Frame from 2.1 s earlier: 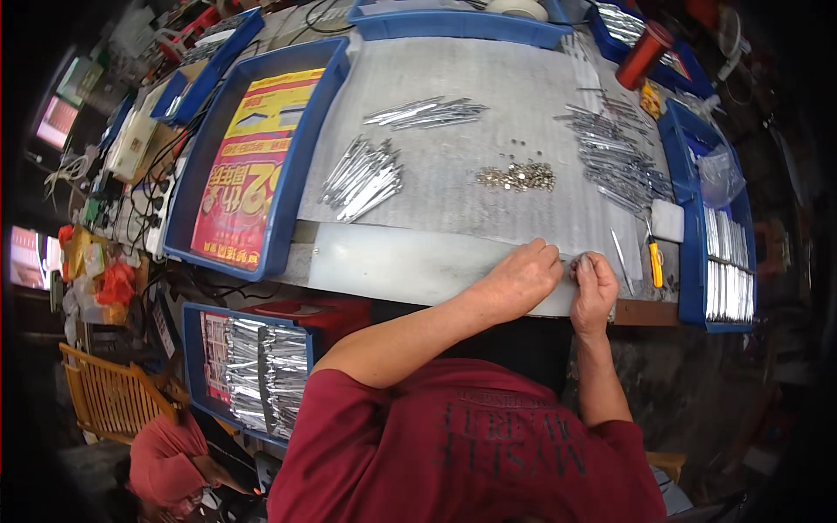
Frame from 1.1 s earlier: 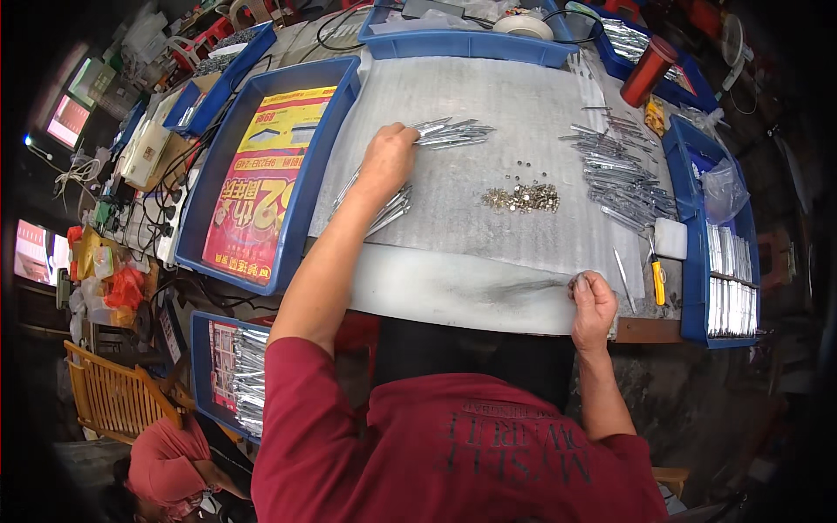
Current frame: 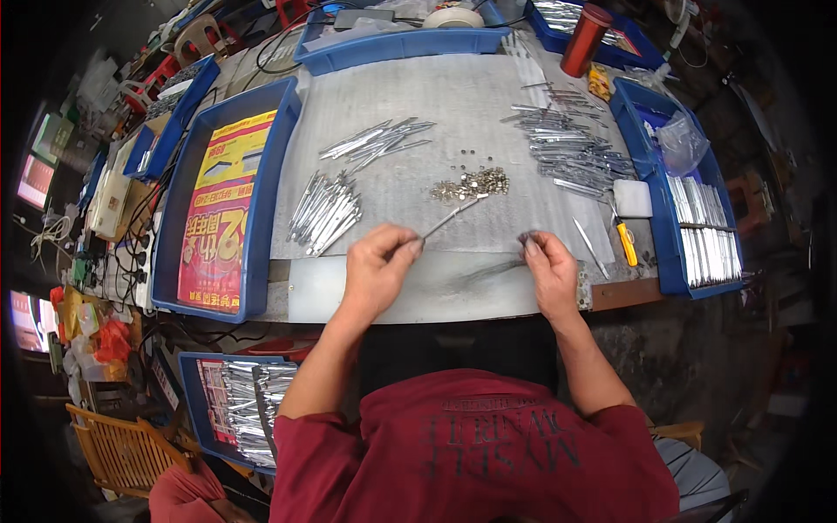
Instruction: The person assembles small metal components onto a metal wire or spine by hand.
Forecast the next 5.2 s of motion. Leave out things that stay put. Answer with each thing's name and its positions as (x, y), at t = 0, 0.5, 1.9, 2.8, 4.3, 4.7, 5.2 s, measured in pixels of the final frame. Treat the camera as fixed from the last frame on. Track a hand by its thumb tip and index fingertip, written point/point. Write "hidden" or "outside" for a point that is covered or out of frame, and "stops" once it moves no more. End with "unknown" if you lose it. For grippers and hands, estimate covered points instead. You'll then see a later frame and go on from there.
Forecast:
thin silver metal strip: (450, 217) (484, 267) (446, 270) (448, 250) (463, 251) (459, 250) (452, 247)
left hand: (415, 244)/(414, 241) (465, 287)/(468, 272) (443, 278)/(450, 270) (448, 257)/(451, 247) (458, 264)/(459, 254) (456, 260)/(460, 250) (449, 255)/(452, 249)
right hand: (528, 243)/(522, 236) (512, 240)/(502, 238) (463, 214)/(468, 215) (469, 245)/(469, 243) (471, 245)/(468, 246) (477, 240)/(467, 243) (519, 200)/(519, 195)

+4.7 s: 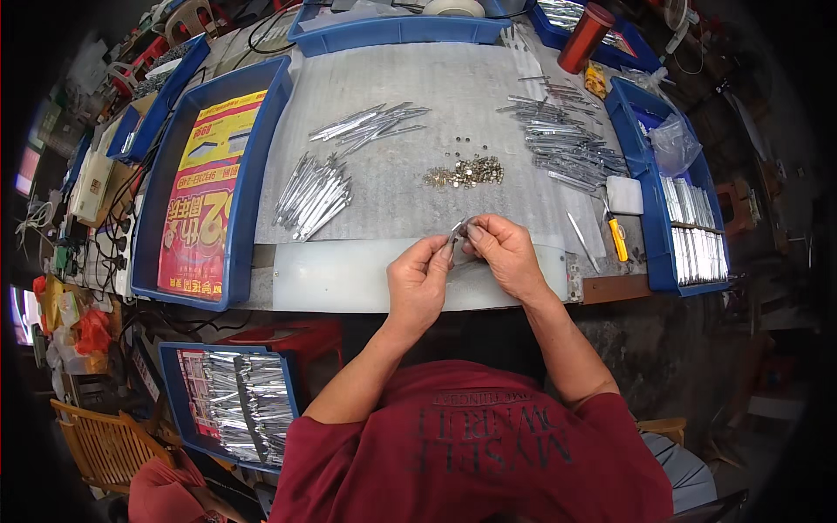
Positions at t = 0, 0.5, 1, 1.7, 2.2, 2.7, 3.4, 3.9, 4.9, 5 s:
thin silver metal strip: (452, 238) (445, 235) (446, 237) (447, 237) (446, 236) (449, 233) (470, 234) stops
small round metal component: hidden hidden hidden (499, 190) (498, 186) (503, 181) (477, 224) (478, 225) hidden hidden
left hand: (450, 248)/(453, 238) (441, 243)/(445, 236) (442, 246)/(444, 240) (443, 247)/(446, 240) (444, 247)/(446, 238) (447, 245)/(447, 231) (462, 244)/(466, 224) stops
right hand: (472, 228)/(461, 231) (514, 191)/(513, 185) (507, 182)/(510, 181) (513, 188)/(514, 185) (503, 188)/(508, 189) (509, 185)/(510, 183) (482, 227)/(475, 227) (486, 224)/(471, 228) stops

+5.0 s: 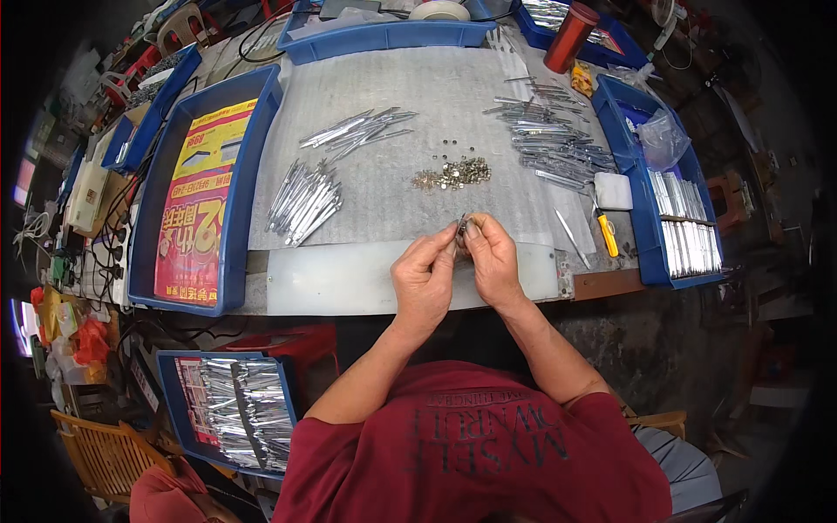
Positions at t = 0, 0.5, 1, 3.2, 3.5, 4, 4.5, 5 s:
thin silver metal strip: (459, 230) (462, 223) (417, 217) (400, 236) (402, 236) (425, 226) (454, 233) (463, 240)
left hand: (452, 245)/(454, 227) (452, 233)/(455, 215) (418, 220)/(418, 203) (396, 248)/(396, 229) (400, 248)/(399, 228) (421, 239)/(422, 218) (448, 249)/(453, 230) (456, 252)/(462, 234)
right hand: (470, 224)/(456, 228) (469, 219)/(457, 223) (479, 218)/(473, 212) (494, 210)/(496, 212) (491, 210)/(496, 211) (494, 210)/(494, 213) (473, 230)/(467, 231) (472, 233)/(466, 234)

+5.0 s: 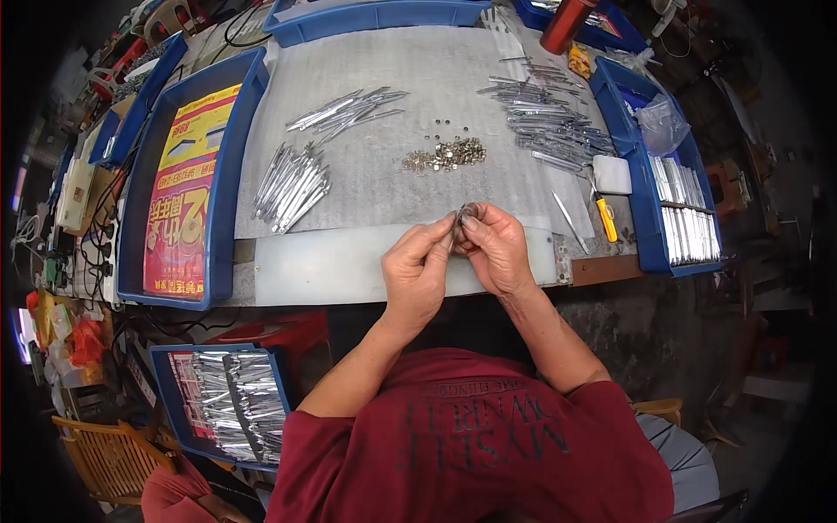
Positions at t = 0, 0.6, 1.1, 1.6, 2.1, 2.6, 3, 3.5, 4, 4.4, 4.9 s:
thin silver metal strip: (458, 224) (458, 221) (459, 221) (457, 221) (459, 220) (455, 218) (444, 217) (441, 219) (444, 218) (458, 226) (462, 233)
right hand: (467, 216)/(461, 217) (472, 211)/(458, 217) (465, 218)/(451, 220) (465, 220)/(452, 223) (467, 216)/(456, 228) (477, 208)/(471, 220) (491, 192)/(500, 194) (486, 199)/(492, 195) (492, 195)/(491, 196) (482, 216)/(478, 217) (474, 226)/(468, 226)

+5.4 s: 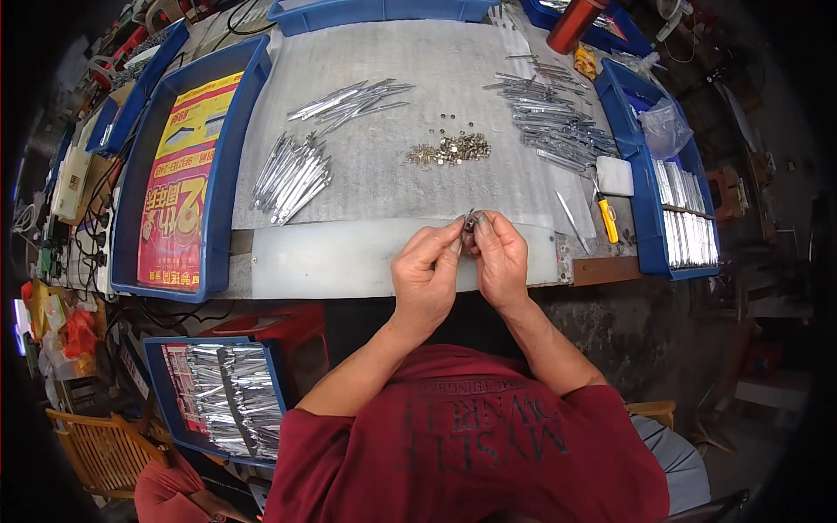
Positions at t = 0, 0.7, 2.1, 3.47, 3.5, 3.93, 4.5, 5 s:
thin silver metal strip: (467, 226) (467, 227) (463, 225) (471, 233) (470, 231) (472, 235) (462, 242) (497, 233)
left hand: (459, 239)/(465, 222) (459, 240)/(466, 220) (457, 241)/(461, 219) (462, 246)/(469, 227) (462, 247)/(468, 227) (464, 250)/(471, 233) (408, 276)/(433, 255) (468, 258)/(492, 238)
right hand: (482, 220)/(465, 221) (479, 213)/(467, 221) (470, 221)/(471, 220) (478, 228)/(477, 228) (478, 229)/(476, 229) (478, 233)/(478, 235) (510, 231)/(509, 235) (519, 227)/(512, 231)

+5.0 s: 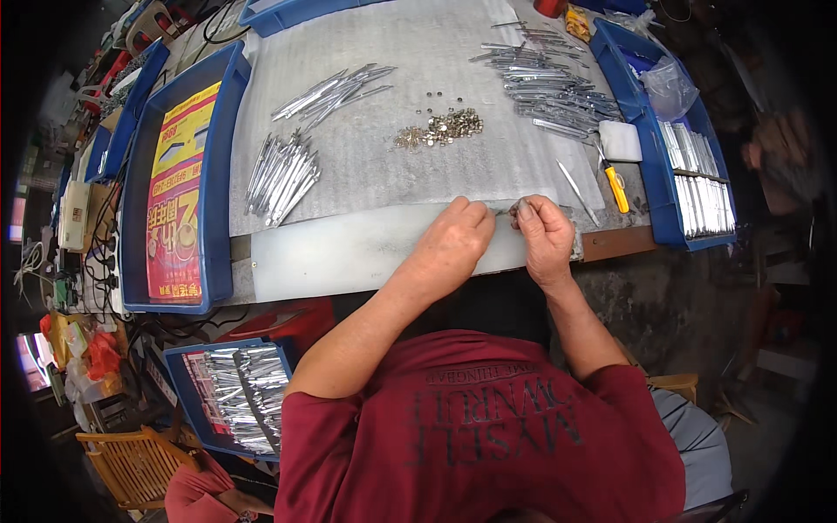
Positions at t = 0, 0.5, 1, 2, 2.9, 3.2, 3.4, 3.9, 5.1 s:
thin silver metal strip: (498, 212) (476, 219) (469, 225) (273, 146) hidden hidden hidden hidden hidden
thin silver metal strip: hidden hidden hidden hidden (310, 100) (399, 118) (452, 188) (458, 231) (424, 225)
left hand: (471, 240)/(494, 218) (440, 258)/(465, 233) (438, 259)/(454, 235) (278, 152)/(280, 143) (325, 116)/(328, 113) (377, 144)/(373, 136) (424, 212)/(421, 204) (462, 243)/(460, 232) (420, 234)/(422, 227)
right hand: (521, 203)/(514, 209) (516, 204)/(509, 210) (530, 207)/(521, 204) (529, 203)/(521, 204) (525, 204)/(516, 203) (523, 204)/(517, 205) (513, 200)/(507, 193) (465, 227)/(463, 219) (452, 150)/(450, 147)

